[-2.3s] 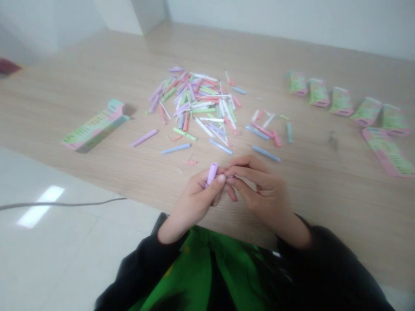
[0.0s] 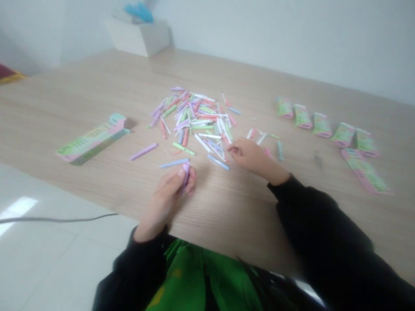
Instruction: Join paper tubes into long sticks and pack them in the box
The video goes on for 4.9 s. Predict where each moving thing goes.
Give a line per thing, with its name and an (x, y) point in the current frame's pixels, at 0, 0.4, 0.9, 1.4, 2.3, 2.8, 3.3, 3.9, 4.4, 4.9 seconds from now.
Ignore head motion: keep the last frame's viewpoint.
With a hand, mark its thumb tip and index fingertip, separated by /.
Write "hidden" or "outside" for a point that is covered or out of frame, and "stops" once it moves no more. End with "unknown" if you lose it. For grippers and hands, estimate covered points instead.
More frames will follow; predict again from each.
purple pen rear barrel: (185, 176) (189, 176) (197, 175) (217, 186) (183, 191) (173, 184) (178, 180) (200, 193) (199, 195) (195, 196)
white ink refill: (226, 131) (222, 129) (237, 134) (238, 154) (191, 176) (175, 166) (182, 166) (212, 182) (212, 184) (210, 185)
tiny metal spring: hidden hidden hidden hidden hidden hidden hidden (229, 165) (224, 175) (220, 179)
left hand: (187, 167)/(193, 184) (189, 169)/(197, 184) (198, 170)/(208, 179) (217, 183)/(224, 197) (188, 179)/(186, 200) (177, 173)/(179, 191) (182, 172)/(184, 188) (208, 187)/(205, 203) (209, 189)/(207, 204) (208, 191)/(206, 205)
right hand: (236, 153)/(230, 154) (223, 142)/(226, 146) (231, 135)/(239, 144) (227, 163)/(230, 169) (212, 161)/(208, 149) (248, 141)/(246, 141) unknown

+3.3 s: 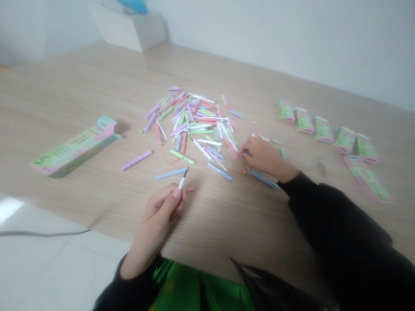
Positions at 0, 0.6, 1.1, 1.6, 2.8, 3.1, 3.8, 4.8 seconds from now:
purple pen rear barrel: (176, 198) (201, 213) (200, 215) (196, 216) (201, 214) (206, 212) hidden hidden
white ink refill: (182, 183) (216, 203) (216, 207) (215, 208) (218, 206) (221, 204) (239, 193) (217, 188)
tiny metal spring: hidden (237, 184) (231, 196) (226, 200) (228, 198) (229, 194) (240, 187) (217, 181)
left hand: (181, 188)/(183, 205) (211, 206)/(207, 223) (212, 208)/(209, 225) (211, 211)/(209, 226) (214, 207)/(211, 225) (219, 205)/(224, 216) (238, 188)/(225, 209) (216, 184)/(208, 207)

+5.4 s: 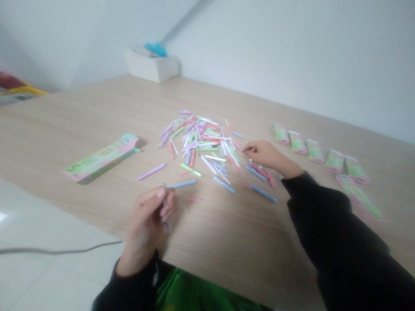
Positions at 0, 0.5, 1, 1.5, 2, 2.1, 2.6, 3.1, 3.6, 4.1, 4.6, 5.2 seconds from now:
purple pen rear barrel: (166, 216) hidden hidden hidden hidden hidden hidden hidden hidden (237, 228) (242, 234) (240, 234)
white ink refill: (165, 188) (145, 179) (152, 180) (153, 177) (162, 177) (164, 176) (195, 179) (210, 191) (226, 205) (245, 220) hidden hidden
tiny metal spring: (164, 185) (145, 176) (153, 178) (154, 176) (163, 175) (165, 174) (196, 176) hidden hidden hidden hidden hidden
purple tapered pen front barrel: hidden hidden hidden (202, 140) (201, 145) (201, 144) (219, 146) (248, 187) (271, 203) (271, 205) (263, 224) (261, 227)
left hand: (168, 189)/(167, 210) (144, 177)/(143, 204) (146, 175)/(147, 203) (150, 174)/(148, 202) (160, 173)/(159, 200) (162, 173)/(161, 199) (195, 178)/(192, 201) (230, 197)/(225, 218) (248, 208)/(245, 229) (257, 241)/(261, 234) (245, 240)/(253, 236) (248, 232)/(240, 250)
right hand: (248, 152)/(240, 154) (206, 129)/(200, 131) (195, 134)/(192, 135) (206, 139)/(198, 139) (205, 144)/(199, 143) (204, 143)/(199, 143) (211, 148)/(213, 149) (238, 191)/(241, 194) (257, 207)/(266, 210) (259, 216)/(262, 216) (252, 230)/(251, 231) (251, 234)/(248, 236)

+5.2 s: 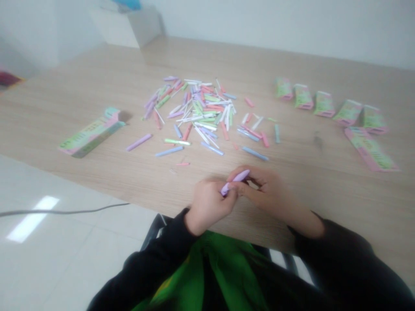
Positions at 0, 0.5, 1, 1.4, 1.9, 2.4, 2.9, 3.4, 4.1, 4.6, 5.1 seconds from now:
purple pen rear barrel: (225, 189) (223, 194) (224, 193) (233, 181) (227, 188) (229, 189) (230, 184) (227, 185) (234, 184) stops
purple tapered pen front barrel: (239, 178) (234, 186) (239, 186) (260, 167) (259, 168) (259, 169) (257, 171) (256, 172) (256, 170) (260, 170) (259, 166)
left hand: (232, 187)/(225, 202) (231, 195)/(225, 204) (235, 194)/(228, 182) (238, 186)/(237, 194) (236, 176)/(245, 190) (236, 176)/(235, 199) (235, 174)/(229, 188) (233, 171)/(234, 185) (238, 180)/(239, 196) (235, 174)/(236, 191) (245, 183)/(247, 192)
right hand: (227, 185)/(226, 187) (224, 193)/(222, 197) (226, 198)/(221, 196) (234, 183)/(238, 177) (244, 175)/(240, 177) (244, 177)/(244, 178) (238, 181)/(238, 180) (238, 179)/(237, 180) (240, 179)/(238, 182) (243, 176)/(241, 178) (246, 172)/(242, 177)

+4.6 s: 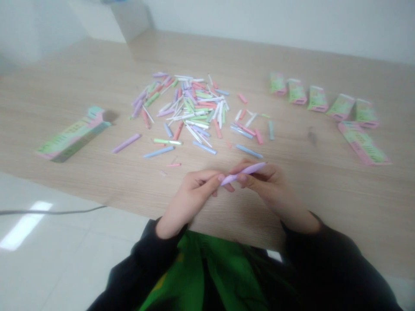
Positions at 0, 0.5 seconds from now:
left hand: (227, 174)/(228, 192) (237, 183)/(239, 192)

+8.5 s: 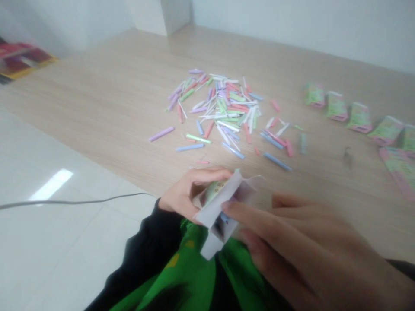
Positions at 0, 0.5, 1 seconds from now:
right hand: (258, 228)/(222, 213) (291, 218)/(261, 204) (292, 190)/(277, 188)

